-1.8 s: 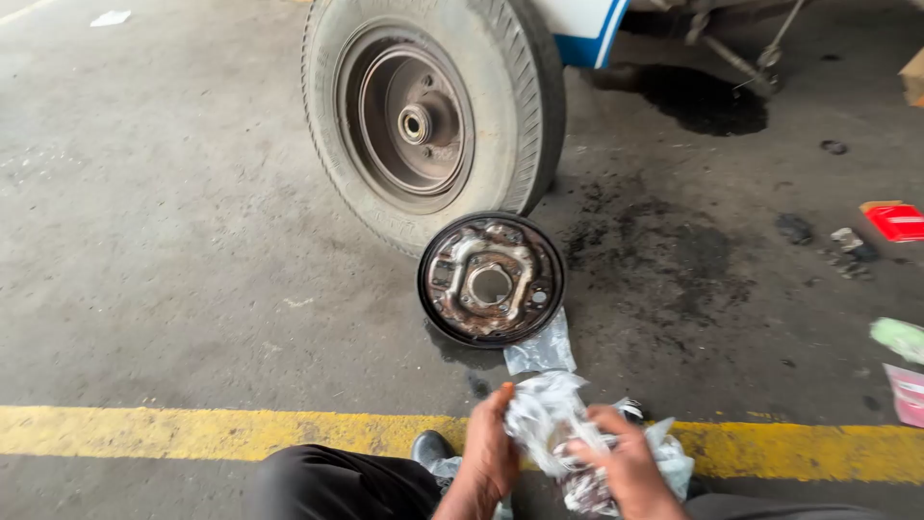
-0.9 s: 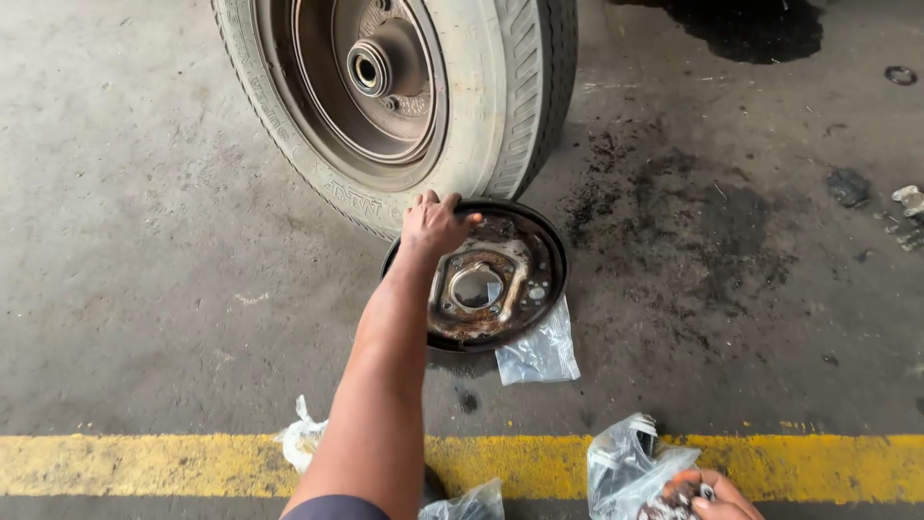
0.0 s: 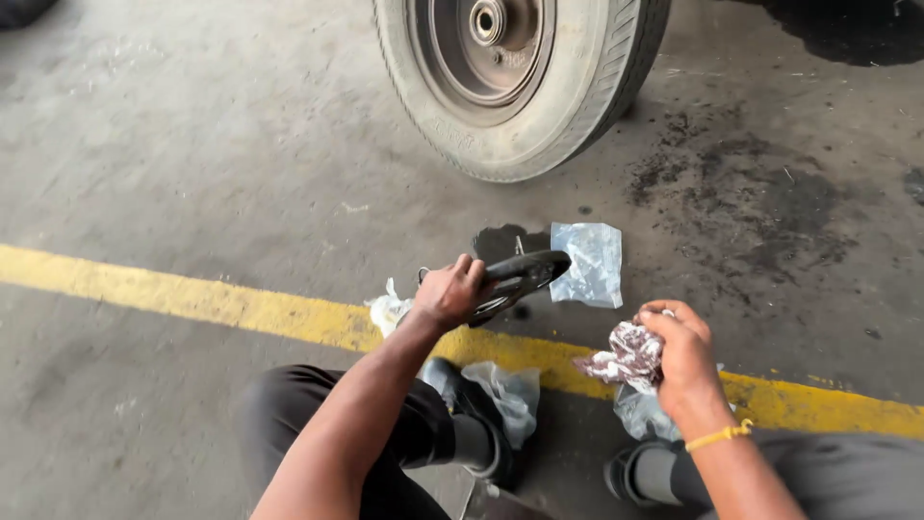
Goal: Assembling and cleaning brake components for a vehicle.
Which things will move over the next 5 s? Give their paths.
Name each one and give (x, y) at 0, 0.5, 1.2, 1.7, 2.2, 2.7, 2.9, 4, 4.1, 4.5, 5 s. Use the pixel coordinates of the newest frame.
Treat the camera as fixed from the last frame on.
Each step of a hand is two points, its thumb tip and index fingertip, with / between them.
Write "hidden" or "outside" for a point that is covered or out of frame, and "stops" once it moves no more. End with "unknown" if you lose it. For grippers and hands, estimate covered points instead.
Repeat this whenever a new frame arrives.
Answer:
round black brake backing plate: (505, 285) (516, 332) (473, 273) (429, 235) (405, 234) (387, 243) (386, 250) (371, 271) (370, 273) (370, 270) (368, 262)
maroon and white cleaning rag: (624, 357) (683, 351) (544, 300) (441, 221) (426, 198) (450, 246) (453, 256) (445, 280) (447, 292) (435, 259) (437, 321)
left hand: (493, 283)/(478, 273) (539, 350)/(534, 311) (462, 261)/(445, 259) (402, 206)/(402, 226) (364, 215)/(368, 238) (335, 230)/(340, 247) (340, 236)/(326, 250) (320, 267)/(321, 285) (318, 268)/(318, 284) (325, 266)/(321, 284) (322, 256)/(319, 275)
right hand: (644, 320)/(642, 312) (741, 302)/(730, 304) (559, 290)/(557, 281) (438, 229)/(440, 225) (437, 215)/(429, 196) (447, 246)/(446, 235) (457, 250)/(454, 241) (445, 297)/(450, 292) (443, 308)/(447, 311) (449, 257)/(444, 253) (445, 344)/(438, 339)

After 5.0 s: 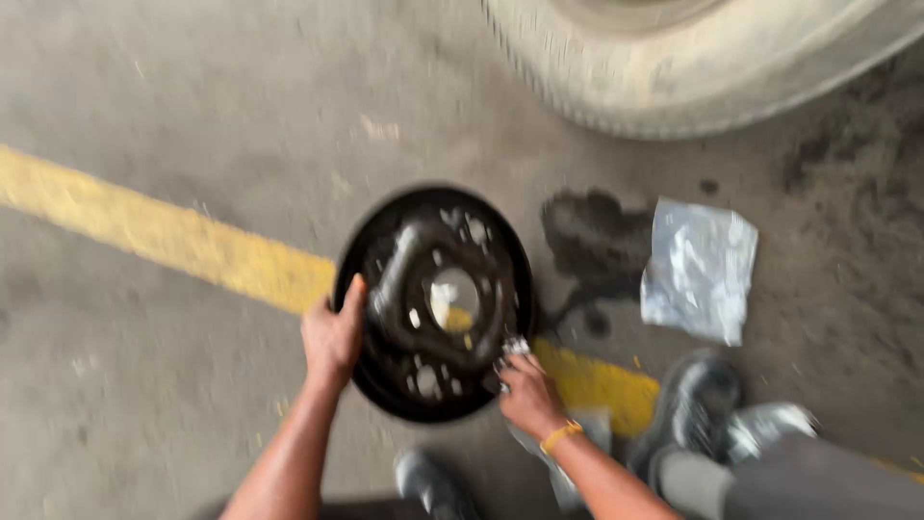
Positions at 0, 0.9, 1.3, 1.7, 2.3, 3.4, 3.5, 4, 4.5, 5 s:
round black brake backing plate: (435, 302) (450, 314) (455, 298) (462, 296) (528, 292) (484, 385) stops
maroon and white cleaning rag: (510, 358) (452, 371) (445, 367) (498, 199) (615, 281) (666, 298) (647, 307) (528, 323) (459, 354) (480, 335)
left hand: (363, 280)/(354, 295) (371, 279)/(352, 293) (379, 259)/(370, 273) (420, 280)/(400, 284) (512, 344)/(468, 310) (400, 319)/(402, 302) (396, 315)/(397, 293) (402, 317)/(388, 290) (409, 314)/(391, 287) (411, 317)/(390, 290)
right hand: (519, 395)/(510, 387) (468, 388)/(456, 365) (457, 410)/(435, 397) (508, 208)/(506, 192) (656, 250)/(649, 234) (679, 293)/(677, 260) (661, 304)/(669, 277) (542, 315)/(535, 292) (487, 364)/(468, 356) (491, 334)/(475, 321)

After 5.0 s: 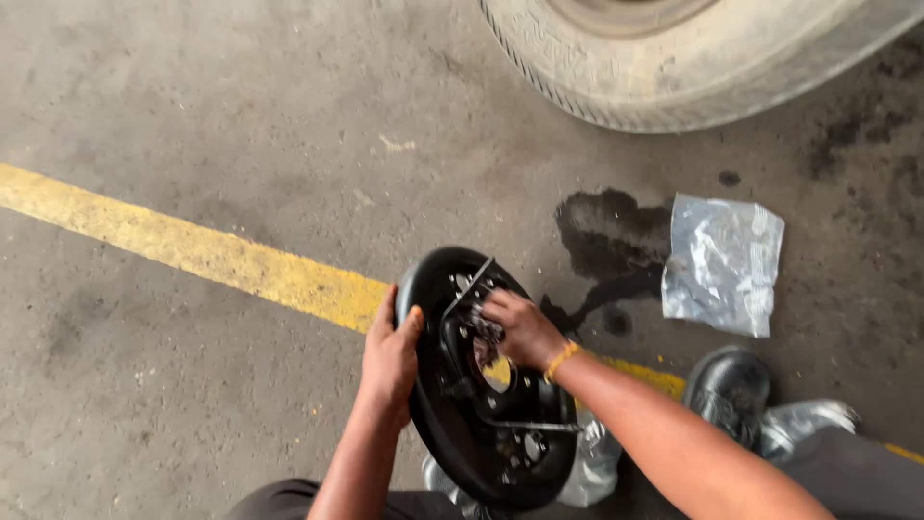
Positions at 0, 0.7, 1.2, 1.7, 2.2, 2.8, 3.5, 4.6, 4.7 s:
round black brake backing plate: (488, 378) (488, 368) (498, 368) (545, 315) (490, 307) (420, 315) (428, 326) stops
maroon and white cleaning rag: (487, 326) (512, 377) (617, 323) (787, 364) (731, 445) (530, 415) (538, 403) (653, 361) (677, 387)
left hand: (417, 310)/(398, 287) (434, 310)/(410, 283) (445, 314)/(404, 273) (535, 311)/(520, 281) (439, 289)/(410, 310) (323, 307)/(322, 336) (322, 332)/(340, 359) (679, 449)/(655, 375) outside/(701, 463)
right hand: (497, 325)/(481, 313) (519, 379)/(506, 375) (627, 317)/(611, 297) (818, 307)/(784, 308) (753, 372)/(741, 395) (536, 400)/(534, 382) (541, 391)/(541, 371) (684, 311)/(685, 307) (692, 336)/(651, 328)

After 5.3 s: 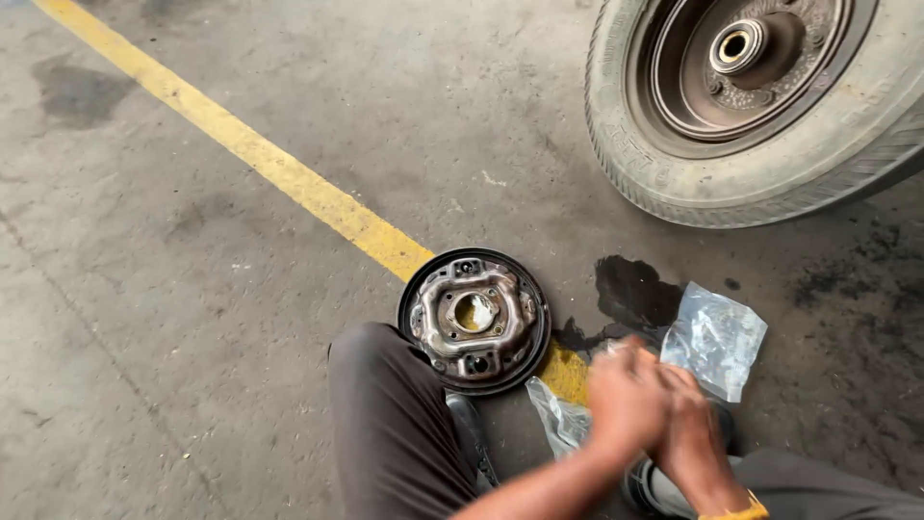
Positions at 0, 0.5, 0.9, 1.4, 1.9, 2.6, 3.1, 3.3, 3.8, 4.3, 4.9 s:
round black brake backing plate: (474, 321) (474, 321) (474, 321) (474, 321) (474, 321) (463, 313) (498, 279) (517, 269) (525, 337) (498, 349) (499, 352)
maroon and white cleaning rag: (632, 351) (635, 394) (622, 427) (633, 404) (606, 403) (603, 415) (614, 416) (619, 416) (631, 416) stops
left hand: (638, 345)/(635, 337) (612, 365)/(654, 395) (596, 362)/(609, 410) (578, 314)/(584, 288) (384, 312)/(375, 308) (395, 306)/(385, 310) (454, 242)/(442, 238) (490, 240)/(483, 228) (499, 311)/(512, 311) (458, 359)/(479, 348) (464, 364)/(487, 351)
right hand: (658, 379)/(649, 364) (633, 387)/(631, 378) (623, 381)/(603, 382) (642, 362)/(646, 374) (601, 396)/(606, 393) (596, 419)/(600, 405) (607, 391)/(610, 381) (630, 362)/(632, 360) (585, 367)/(576, 360) (549, 396)/(545, 385) (553, 393)/(553, 390)

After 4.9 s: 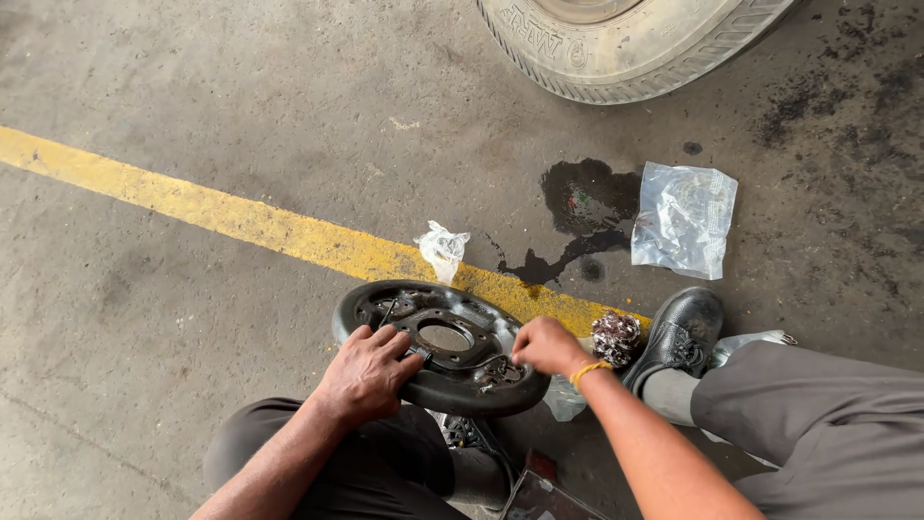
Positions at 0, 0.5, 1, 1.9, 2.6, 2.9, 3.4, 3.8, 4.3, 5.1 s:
round black brake backing plate: (442, 345) (446, 341) (472, 279) (451, 264) (441, 273) (449, 271) (450, 280) (461, 275) (460, 277) (468, 274)
clear plastic parts bag: (563, 399) (563, 399) (563, 399) (599, 383) (603, 402) (642, 383) (552, 320) (558, 328) (562, 328) (551, 309)
black and silver wheel cylinder: (564, 376) (564, 376) (564, 376) hidden hidden hidden (519, 344) (532, 338) (554, 355) (649, 341)
left hand: (395, 389)/(415, 365) (402, 371)/(421, 349) (451, 264)/(455, 249) (433, 248)/(432, 231) (446, 234)/(437, 223) (451, 227)/(442, 217) (485, 320)/(480, 271) (472, 303)/(484, 277) (461, 287)/(470, 279) (461, 291)/(475, 282)
right hand: (515, 360)/(516, 355) (771, 197)/(745, 226) (913, 279)/outside (571, 382)/(576, 372) (580, 391)/(586, 378) (600, 389)/(594, 370) (499, 332)/(509, 288) (519, 324)/(534, 285) (550, 329)/(539, 331) (679, 334)/(642, 314)

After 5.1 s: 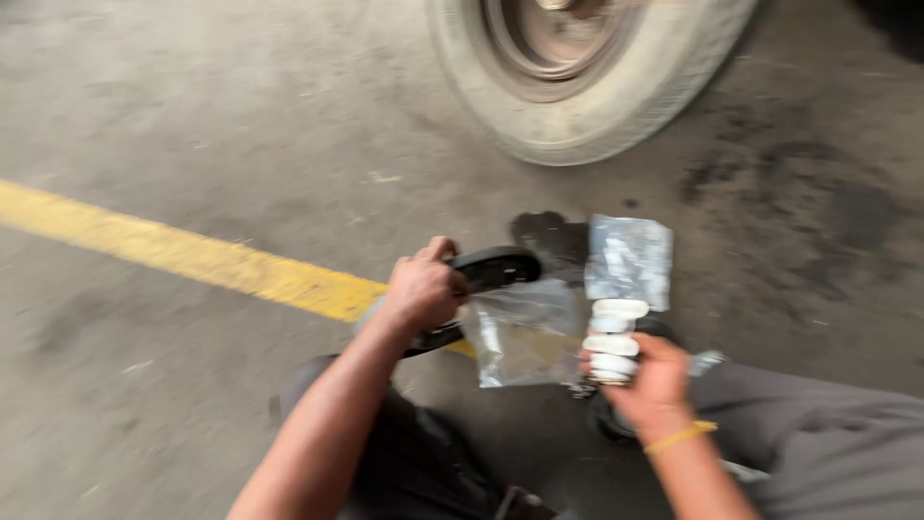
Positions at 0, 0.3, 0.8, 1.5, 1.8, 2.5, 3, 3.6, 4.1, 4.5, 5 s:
round black brake backing plate: (459, 293) (466, 296) (458, 293) (461, 284) (456, 291) (460, 313) (447, 292) (422, 296) (436, 301) (456, 293) (445, 303)
clear plastic parts bag: (523, 335) (518, 359) stops
black and silver wheel cylinder: (614, 342) (571, 358) (495, 411) (444, 391) (481, 410) (513, 460) (513, 460) (513, 460) (513, 460) (513, 460) hidden
black and silver wheel cylinder: hidden hidden hidden hidden hidden hidden (747, 376) (727, 383) (740, 384) (794, 392) outside
left hand: (458, 303)/(469, 296) (458, 295)/(477, 280) (462, 275)/(468, 216) (453, 239)/(448, 208) (452, 244)/(443, 212) (451, 260)/(442, 244) (417, 266)/(412, 244) (377, 278)/(367, 260) (394, 281)/(385, 254) (429, 267)/(413, 242) (425, 274)/(415, 245)
right hand: (636, 334)/(606, 322) (573, 361)/(574, 331) (490, 410)/(499, 393) (452, 372)/(438, 383) (485, 415)/(496, 401) outside (726, 394)/(729, 379) (719, 374)/(721, 387) (727, 381)/(733, 378) (757, 380)/(787, 380) outside

